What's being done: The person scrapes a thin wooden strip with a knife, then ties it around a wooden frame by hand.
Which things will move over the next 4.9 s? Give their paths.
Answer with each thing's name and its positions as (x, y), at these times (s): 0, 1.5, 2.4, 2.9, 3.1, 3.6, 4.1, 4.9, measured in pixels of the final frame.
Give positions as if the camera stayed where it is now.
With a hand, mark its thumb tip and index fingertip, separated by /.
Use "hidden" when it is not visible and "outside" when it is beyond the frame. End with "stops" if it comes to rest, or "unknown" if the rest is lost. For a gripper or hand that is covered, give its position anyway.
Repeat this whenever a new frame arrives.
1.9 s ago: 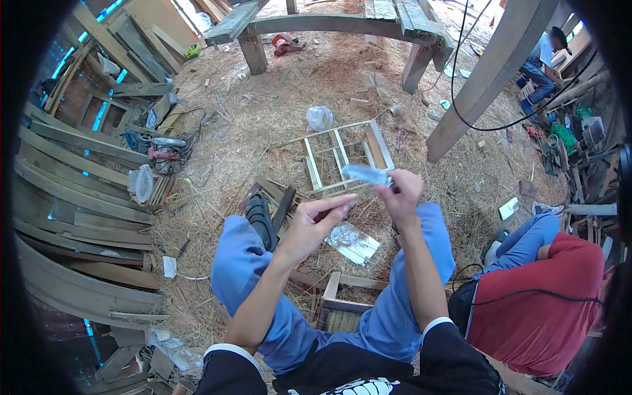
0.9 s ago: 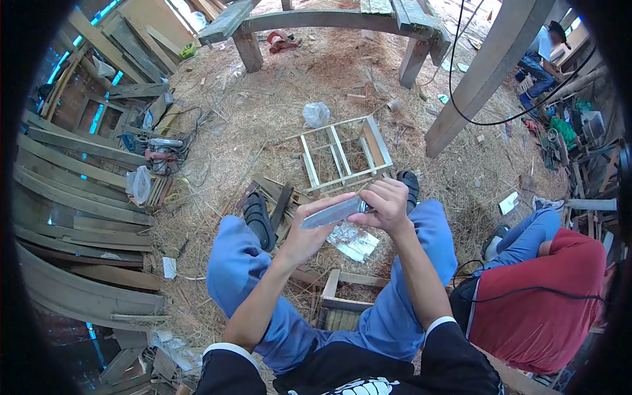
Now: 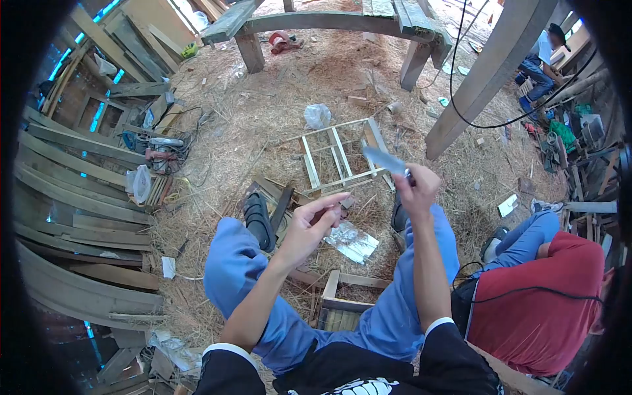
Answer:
steel-bladed knife: (391, 164) (355, 188) (336, 201) (357, 187) (406, 150) (341, 202) (341, 206) (357, 193)
thin wooden strip: (371, 172) (353, 167) (352, 165) (360, 170) (367, 170) (359, 168) (364, 173) (358, 169)
right hand: (389, 173)/(401, 169) (358, 193)/(380, 186) (337, 211)/(354, 198) (358, 195)/(380, 189) (400, 160)/(409, 169) (344, 213)/(361, 198) (343, 216)/(362, 199) (358, 204)/(382, 190)

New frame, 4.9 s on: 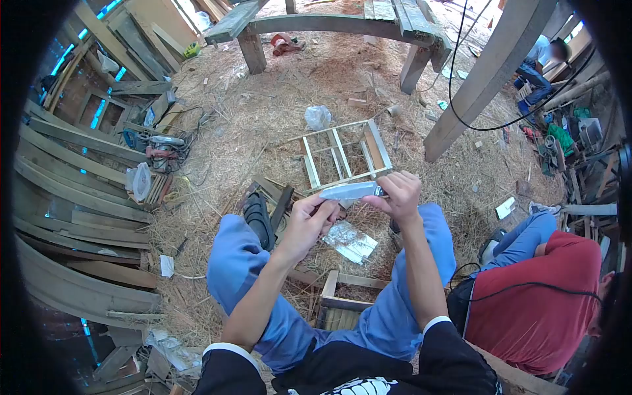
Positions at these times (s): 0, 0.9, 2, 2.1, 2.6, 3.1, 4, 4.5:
steel-bladed knife: (358, 191) (373, 158) (426, 163) (412, 162) (344, 174) (341, 179) (339, 198) (339, 198)
thin wooden strip: (359, 167) (351, 165) (336, 189) (332, 187) (274, 142) (296, 135) (350, 163) (352, 162)
left hand: (335, 202)/(345, 198) (324, 201)/(333, 190) (337, 194)/(348, 194) (348, 191)/(355, 186) (313, 178)/(316, 172) (313, 185)/(310, 174) (337, 198)/(344, 188) (338, 198)/(344, 187)
right hand: (360, 201)/(382, 188) (370, 172)/(373, 174) (404, 171)/(402, 177) (390, 174)/(387, 180) (327, 191)/(325, 195) (338, 185)/(330, 187) (348, 204)/(351, 184) (349, 206)/(352, 187)

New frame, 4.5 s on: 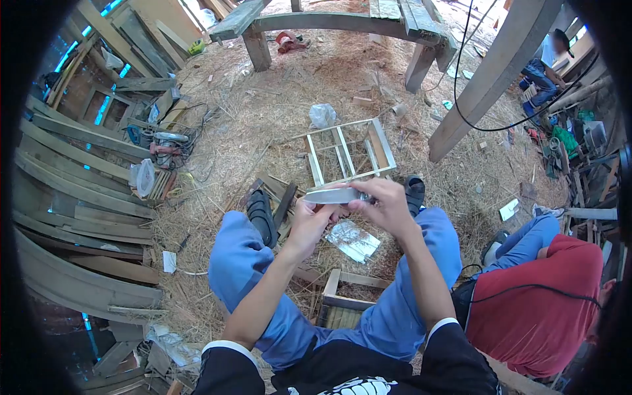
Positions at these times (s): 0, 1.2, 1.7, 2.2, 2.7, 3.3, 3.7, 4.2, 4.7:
steel-bladed knife: (342, 197) (358, 165) (336, 195) (344, 187) (346, 190) (339, 194) (339, 197) (344, 192) (357, 179)
right hand: (352, 205)/(355, 186) (364, 178)/(371, 163) (345, 201)/(350, 184) (350, 197)/(358, 180) (354, 198)/(360, 180) (347, 202)/(355, 184) (348, 206)/(356, 187) (351, 200)/(359, 182) (360, 193)/(370, 175)

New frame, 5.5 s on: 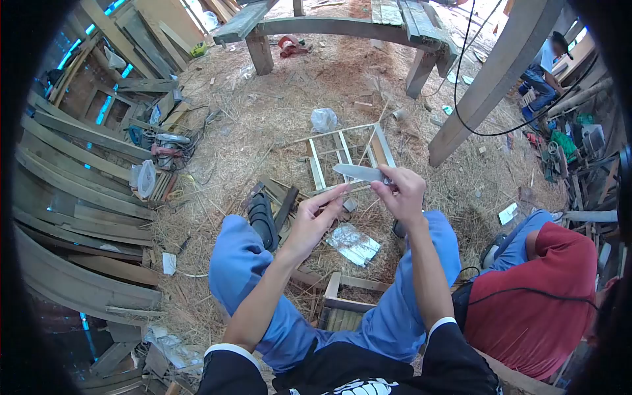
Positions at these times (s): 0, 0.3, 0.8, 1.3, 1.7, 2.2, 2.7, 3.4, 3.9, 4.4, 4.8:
steel-bladed knife: (367, 174) (347, 190) (352, 188) (352, 196) (359, 187) (343, 205) (349, 194) (363, 181) (357, 189) (350, 197) (346, 201)
thin wooden strip: (363, 155) (359, 159) (368, 155) (366, 164) (367, 162) (363, 168) (366, 165) (371, 157) (371, 163) (366, 166) (367, 169)
left hand: (343, 201)/(349, 188) (338, 198)/(344, 195) (343, 202)/(347, 187) (346, 206)/(353, 191) (347, 207)/(353, 189) (342, 206)/(349, 198) (347, 209)/(353, 191) (346, 204)/(356, 199) (349, 205)/(354, 200) (346, 205)/(354, 202) (343, 208)/(350, 189)
right hand: (368, 186)/(377, 171) (353, 201)/(362, 183) (357, 198)/(367, 180) (355, 206)/(368, 188) (360, 196)/(372, 179) (348, 212)/(359, 194) (353, 201)/(366, 188) (364, 191)/(375, 175) (361, 199)/(373, 183) (356, 205)/(366, 187) (352, 207)/(362, 191)

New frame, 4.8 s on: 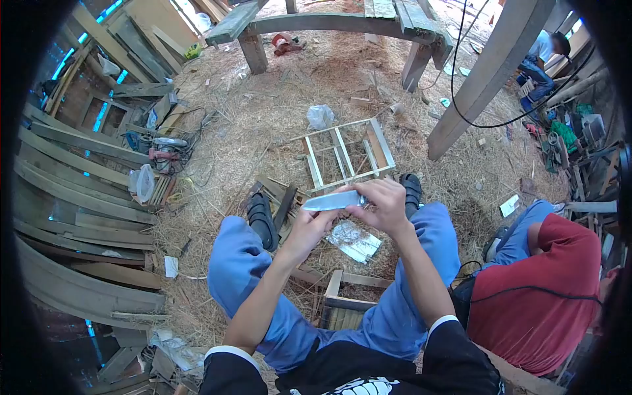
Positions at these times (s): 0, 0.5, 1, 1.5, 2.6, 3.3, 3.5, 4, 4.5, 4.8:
steel-bladed knife: (341, 200) (347, 195) (363, 173) (348, 187) (355, 188) (363, 184) (352, 195) (340, 204) (347, 203) (341, 209)
right hand: (347, 206)/(357, 189) (353, 202)/(363, 183) (364, 186)/(375, 172) (352, 197)/(363, 178) (358, 199)/(370, 184) (365, 195)/(379, 184) (355, 204)/(370, 193) (344, 215)/(358, 199) (351, 212)/(364, 195) (346, 217)/(359, 200)

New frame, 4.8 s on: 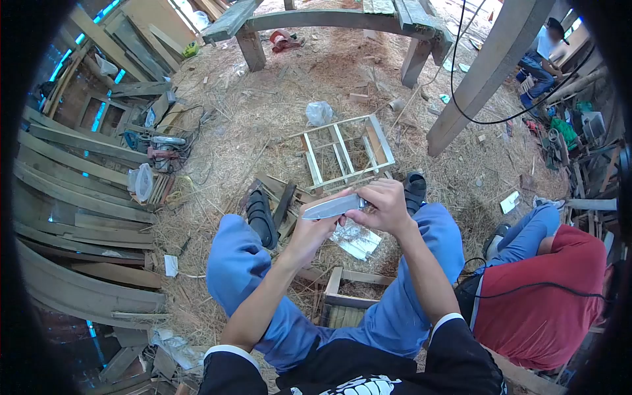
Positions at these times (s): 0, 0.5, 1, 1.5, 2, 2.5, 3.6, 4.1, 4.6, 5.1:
steel-bladed knife: (340, 206) (349, 201) (382, 166) (338, 202) (368, 173) (359, 183) (362, 179) (354, 190) (347, 192) (341, 194)
left hand: (343, 207)/(348, 189) (345, 210)/(351, 187) (346, 214)/(356, 199) (338, 203)/(344, 186) (349, 206)/(356, 197) (345, 202)/(353, 197) (349, 202)/(357, 195) (349, 204)/(356, 196) (344, 198)/(347, 189) (342, 196)/(349, 186)
right hand: (345, 214)/(358, 197) (352, 210)/(370, 193) (381, 176)/(395, 172) (341, 212)/(358, 196) (367, 184)/(383, 177) (358, 193)/(374, 185) (360, 189)/(376, 182) (356, 198)/(374, 190) (350, 201)/(365, 191) (343, 203)/(358, 191)

